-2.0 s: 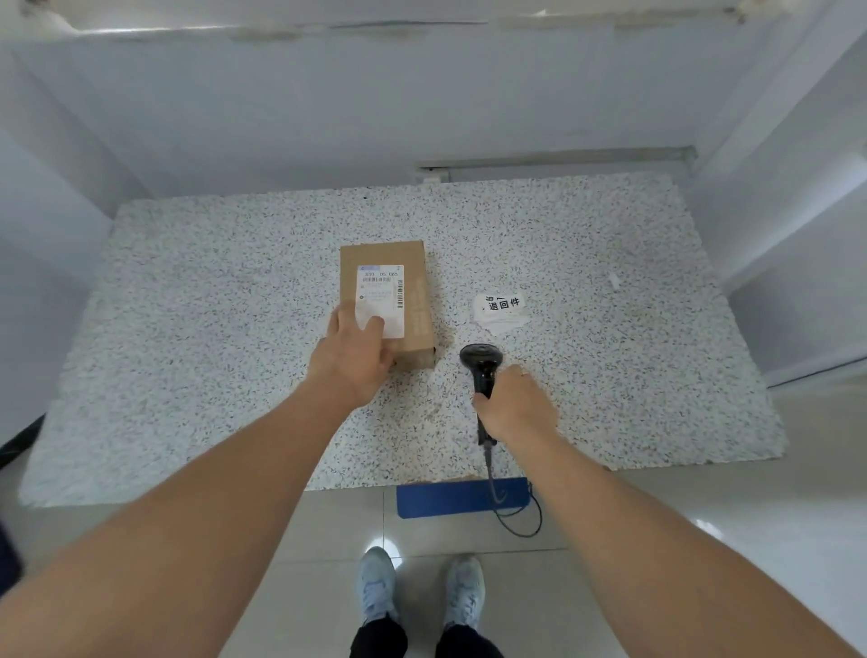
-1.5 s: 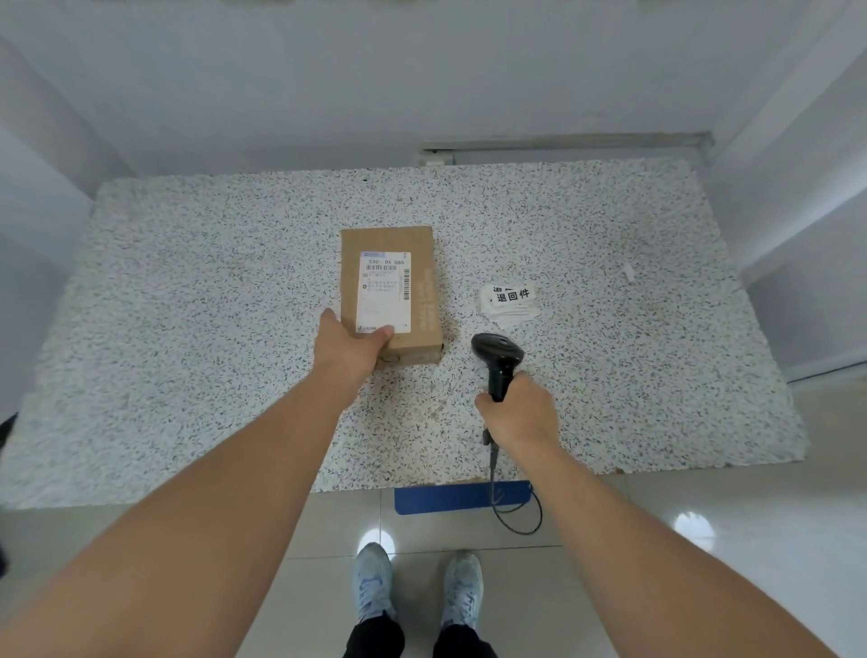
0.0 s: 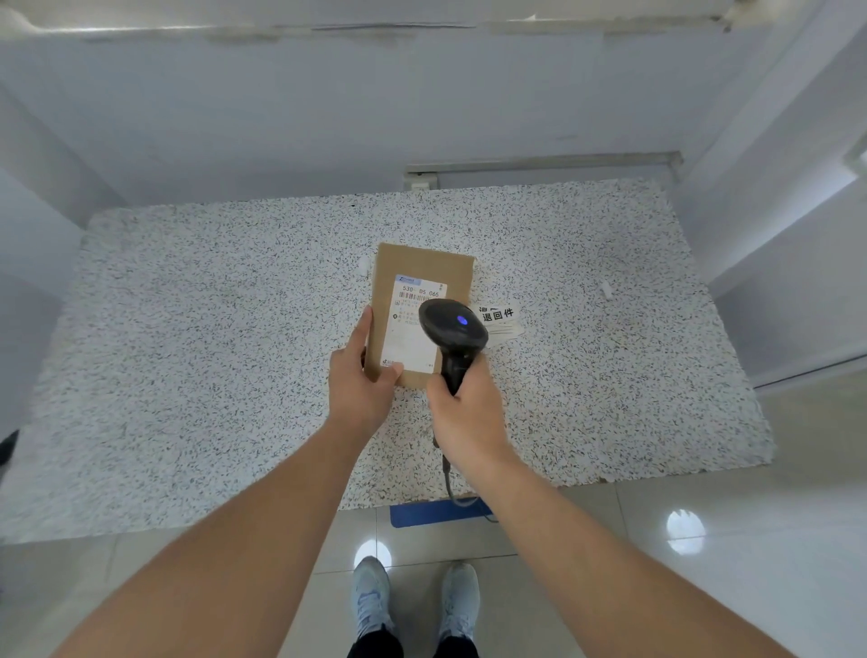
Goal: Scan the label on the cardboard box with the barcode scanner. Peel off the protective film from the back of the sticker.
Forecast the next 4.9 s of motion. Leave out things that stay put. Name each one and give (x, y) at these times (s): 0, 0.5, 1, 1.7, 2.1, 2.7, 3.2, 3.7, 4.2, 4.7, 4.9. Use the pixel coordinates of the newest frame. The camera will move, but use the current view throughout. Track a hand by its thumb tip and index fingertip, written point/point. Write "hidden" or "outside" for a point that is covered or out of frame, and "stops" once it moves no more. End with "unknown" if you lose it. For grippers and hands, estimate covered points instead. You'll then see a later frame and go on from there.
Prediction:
black handheld barcode scanner: (455, 353) (472, 359) (497, 378) (496, 390) (495, 382) (496, 397) stops
white sticker with black Chinese characters: (497, 316) (497, 316) (497, 316) (497, 316) (497, 316) (497, 316) (504, 314) (511, 319) (501, 310) (461, 277) (436, 250)
left hand: (393, 363)/(363, 309) (387, 363)/(351, 315) (385, 352)/(351, 312) (384, 349)/(351, 311) (383, 348)/(351, 305) (471, 310)/(479, 280) (476, 329)/(481, 322) (478, 320)/(482, 320) (475, 306)/(476, 319) (421, 295)/(423, 292) (389, 280)/(397, 281)
right hand: (428, 372)/(439, 365) (457, 378)/(470, 362) (489, 393)/(507, 379) (482, 396)/(499, 393) (483, 356)/(520, 359) (535, 323)/(531, 314) (516, 313)/(521, 312) (535, 320)/(534, 311) (532, 311)/(528, 303) (461, 282)/(477, 257) (407, 278)/(411, 263)

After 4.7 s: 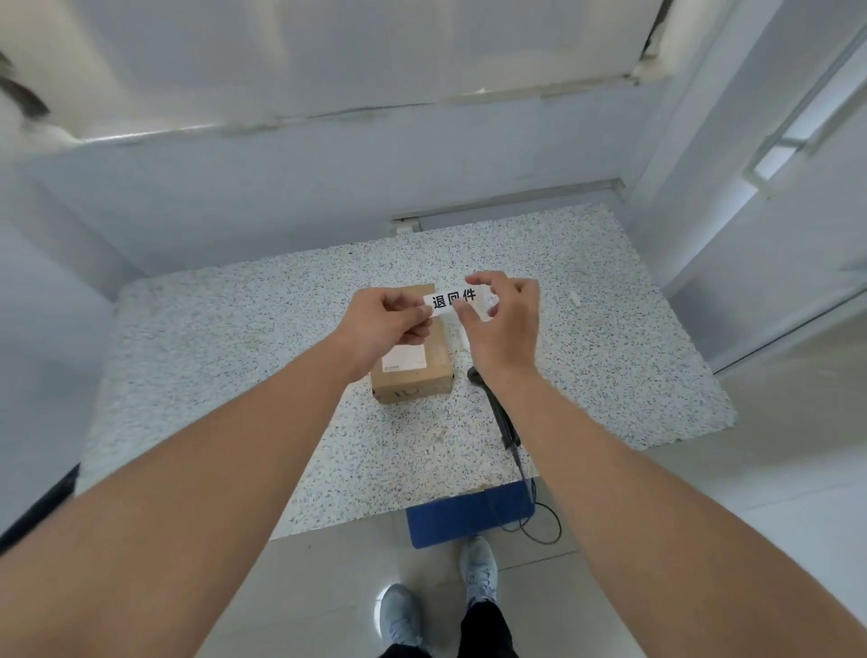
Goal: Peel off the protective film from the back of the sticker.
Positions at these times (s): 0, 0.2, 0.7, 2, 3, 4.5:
white sticker with black Chinese characters: (455, 298) (434, 280) (396, 261) (428, 261) (418, 243) (442, 225)
left hand: (426, 315)/(427, 313) (403, 306)/(408, 306) (356, 276)/(374, 292) (417, 278)/(421, 281) (411, 241)/(415, 246) (429, 225)/(429, 243)
right hand: (455, 302)/(465, 282) (417, 302)/(418, 291) (381, 288)/(381, 273) (433, 293)/(433, 269) (427, 255)/(408, 223) (451, 235)/(448, 212)

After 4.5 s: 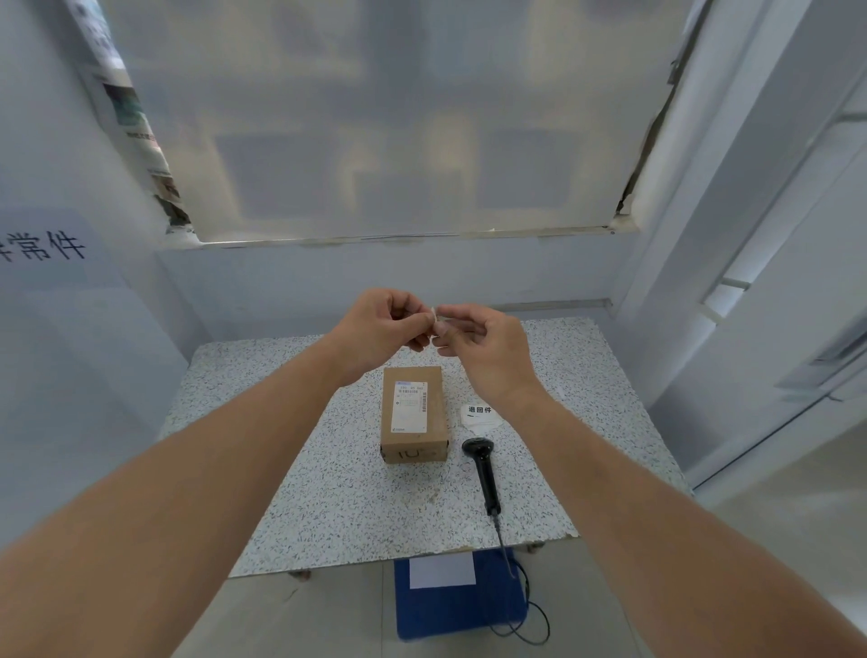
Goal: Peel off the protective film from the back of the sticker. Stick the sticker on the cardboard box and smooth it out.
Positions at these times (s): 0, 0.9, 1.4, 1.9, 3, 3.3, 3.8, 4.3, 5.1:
white sticker with black Chinese characters: (435, 320) (441, 330) (441, 342) (435, 370) (407, 389) (406, 389) (411, 385) (403, 382) (409, 372)
translucent white sticker backing film: hidden (424, 331) (399, 352) hidden hidden (355, 451) stops
left hand: (427, 319)/(427, 329) (411, 335)/(405, 340) (377, 350)/(363, 354) (360, 394)/(353, 402) (403, 379)/(401, 393) (404, 389)/(401, 394) (392, 385)/(390, 391) (384, 379)/(383, 385) (392, 367)/(391, 371)
right hand: (439, 326)/(440, 313) (459, 332)/(453, 336) (466, 346)/(460, 346) (452, 371)/(446, 373) (412, 392)/(414, 396) (411, 392)/(412, 396) (429, 381)/(433, 379) (421, 378)/(420, 382) (424, 369)/(423, 371)

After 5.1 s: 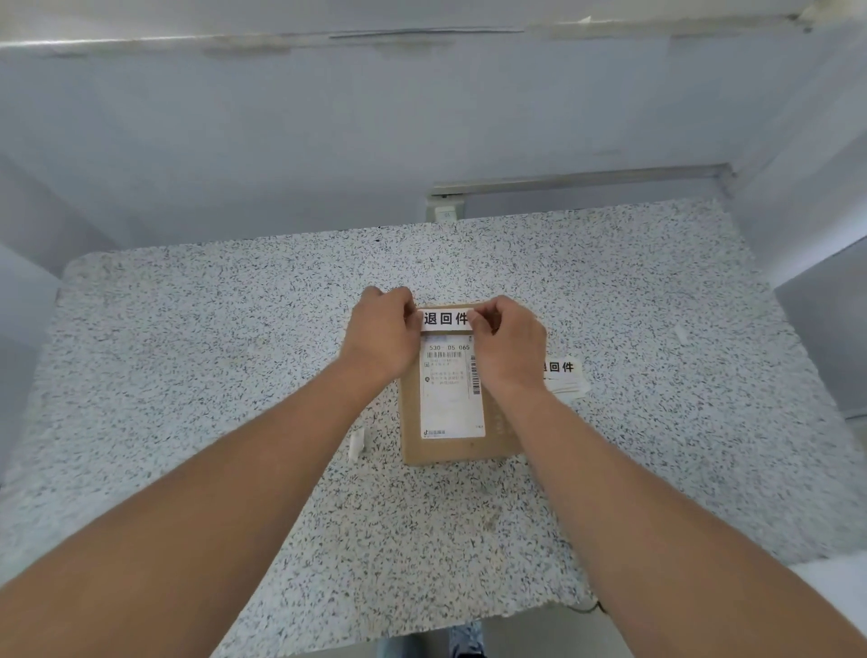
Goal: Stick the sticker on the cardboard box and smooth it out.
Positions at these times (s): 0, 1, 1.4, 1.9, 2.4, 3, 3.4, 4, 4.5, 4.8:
left hand: (414, 310)/(412, 317) (425, 313)/(418, 318) (423, 310)/(414, 315) (430, 309)/(430, 301) (415, 298)/(414, 289) (418, 323)/(398, 296) (408, 328)/(404, 297) (432, 387)/(404, 339) (443, 427)/(404, 360) (435, 428)/(391, 354)
right hand: (472, 312)/(472, 318) (470, 309)/(474, 316) (472, 310)/(483, 310) (454, 296)/(487, 301) (478, 298)/(491, 302) (473, 321)/(488, 314) (484, 327)/(487, 320) (485, 378)/(496, 345) (474, 403)/(493, 355) (467, 402)/(495, 343)

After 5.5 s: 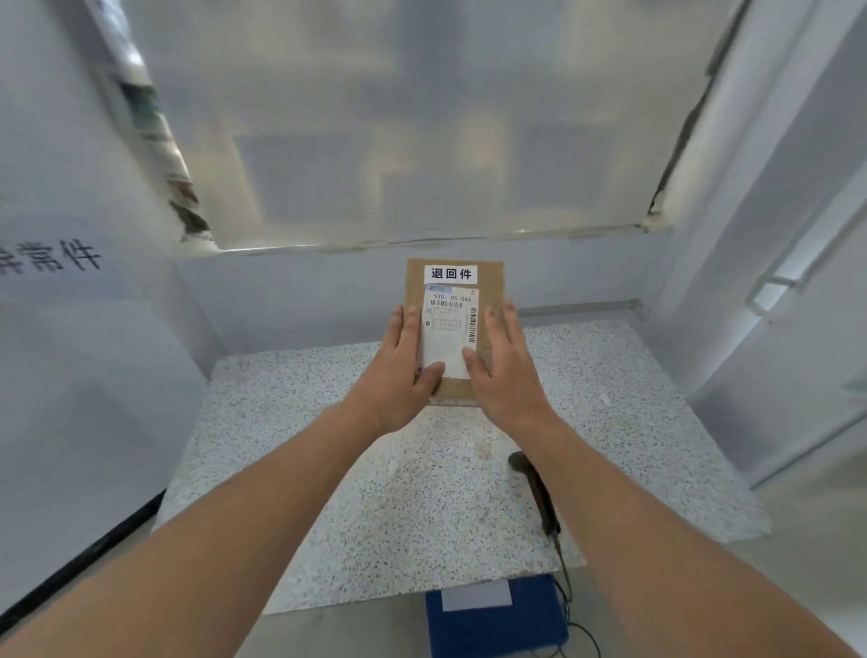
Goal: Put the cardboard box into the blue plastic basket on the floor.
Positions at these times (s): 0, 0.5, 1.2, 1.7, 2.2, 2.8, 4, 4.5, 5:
brown cardboard box with shipping label: (454, 330) (456, 294) outside hidden hidden hidden outside outside outside
white sticker with black Chinese characters: (451, 274) (445, 207) outside hidden hidden hidden outside outside outside
left hand: (439, 361)/(409, 302) (460, 351)/(401, 260) outside unknown
right hand: (468, 347)/(493, 306) (487, 328)/(520, 253) outside unknown

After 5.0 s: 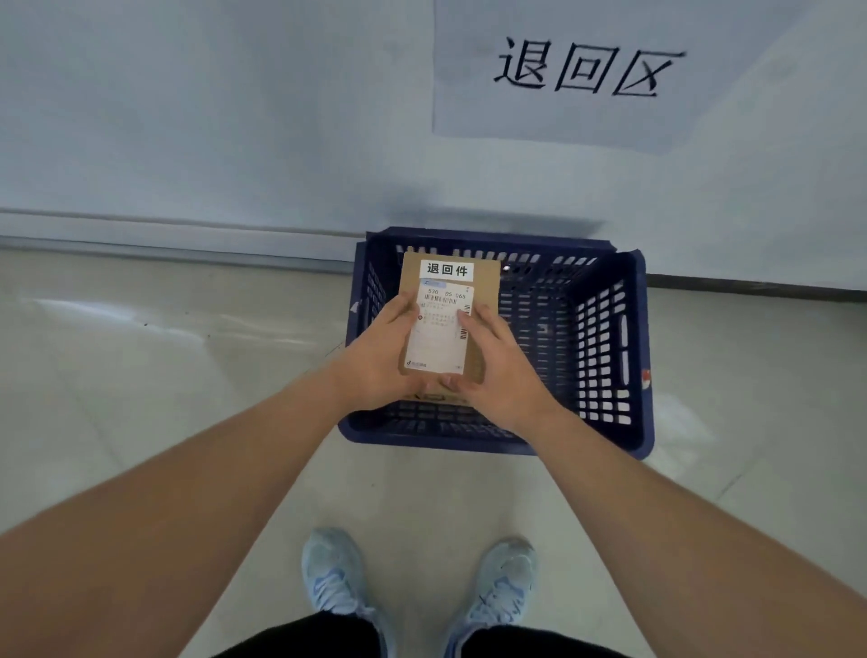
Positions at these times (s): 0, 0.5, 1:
white sticker with black Chinese characters: (447, 270) (437, 289) (438, 295)
left hand: (442, 386)/(443, 299) (430, 372)/(418, 306) (429, 372)/(420, 309)

